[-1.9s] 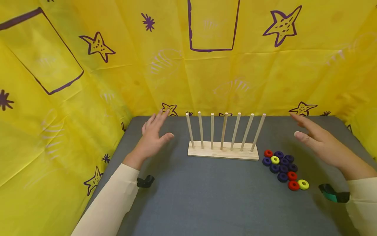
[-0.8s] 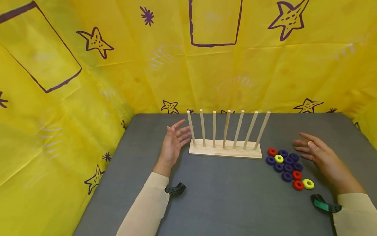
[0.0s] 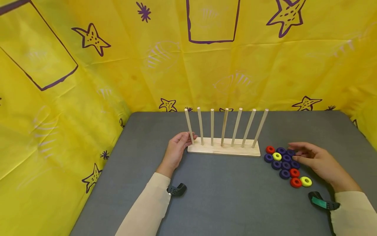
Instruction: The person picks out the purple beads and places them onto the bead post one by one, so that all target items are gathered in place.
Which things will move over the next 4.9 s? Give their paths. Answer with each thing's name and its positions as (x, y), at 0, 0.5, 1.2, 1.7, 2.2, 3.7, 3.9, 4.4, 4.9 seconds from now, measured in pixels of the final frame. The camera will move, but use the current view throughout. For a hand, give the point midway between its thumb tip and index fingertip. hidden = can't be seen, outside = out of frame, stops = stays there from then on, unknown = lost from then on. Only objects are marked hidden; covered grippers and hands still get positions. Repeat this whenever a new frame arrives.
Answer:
purple bead: (291, 153) (291, 152) (292, 148) (290, 144) (282, 141) (273, 112) (271, 110) (269, 109) (267, 111)
right hand: (292, 151) (289, 152) (290, 148) (288, 146) (280, 142) (271, 113) (269, 112) (267, 109) (264, 111)

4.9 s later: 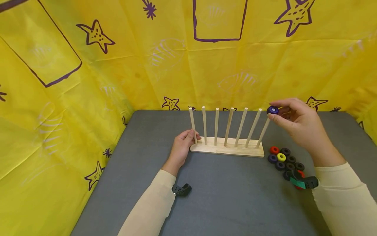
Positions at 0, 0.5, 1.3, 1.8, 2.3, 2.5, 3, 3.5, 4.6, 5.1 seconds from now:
purple bead: (273, 111) (267, 118) (257, 146) stops
right hand: (270, 112) (268, 115) (274, 113) (283, 116) (292, 123) (293, 126) (297, 133) (291, 141) (284, 149) (283, 149)

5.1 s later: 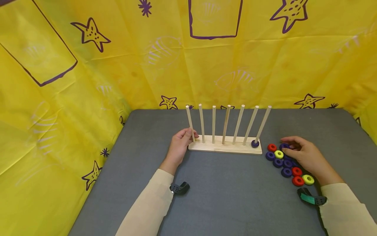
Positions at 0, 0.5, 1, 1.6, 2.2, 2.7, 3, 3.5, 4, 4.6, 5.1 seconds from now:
purple bead: (285, 146) (287, 141) (288, 140) (285, 136) (282, 129) (275, 123) (275, 113) (273, 106) (271, 105) (269, 109) (256, 140)
right hand: (281, 146) (284, 140) (285, 140) (282, 135) (280, 130) (273, 124) (272, 114) (270, 106) (269, 106) (265, 109) (266, 109)

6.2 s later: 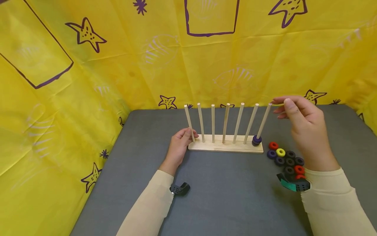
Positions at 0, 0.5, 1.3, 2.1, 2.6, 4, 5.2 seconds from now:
purple bead: (290, 155) (290, 155) (290, 155) (290, 155) (290, 155) (293, 148) (294, 141)
right hand: (281, 101) (284, 101) (300, 110) (300, 129) (295, 139) (290, 149) (293, 142)

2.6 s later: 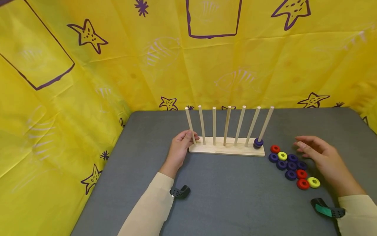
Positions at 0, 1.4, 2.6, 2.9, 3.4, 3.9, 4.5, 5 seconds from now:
purple bead: (292, 158) (295, 151) (296, 145) (297, 141) (294, 139) (291, 137) (287, 124) (281, 111)
right hand: (297, 143) (292, 152) (295, 145) (296, 142) (292, 141) (289, 140) (284, 127) (279, 113)

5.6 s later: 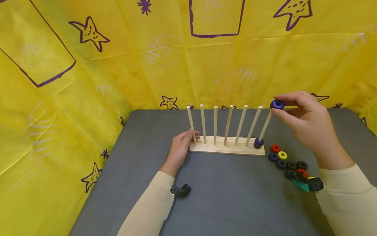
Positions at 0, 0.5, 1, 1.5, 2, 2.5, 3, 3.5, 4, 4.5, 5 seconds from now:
purple bead: (277, 105) (275, 105) (273, 109) (267, 121) (260, 138) stops
right hand: (275, 106) (272, 105) (270, 109) (270, 110) (272, 109) (276, 112) (290, 113) (297, 123) (303, 134) (298, 142) (298, 154)

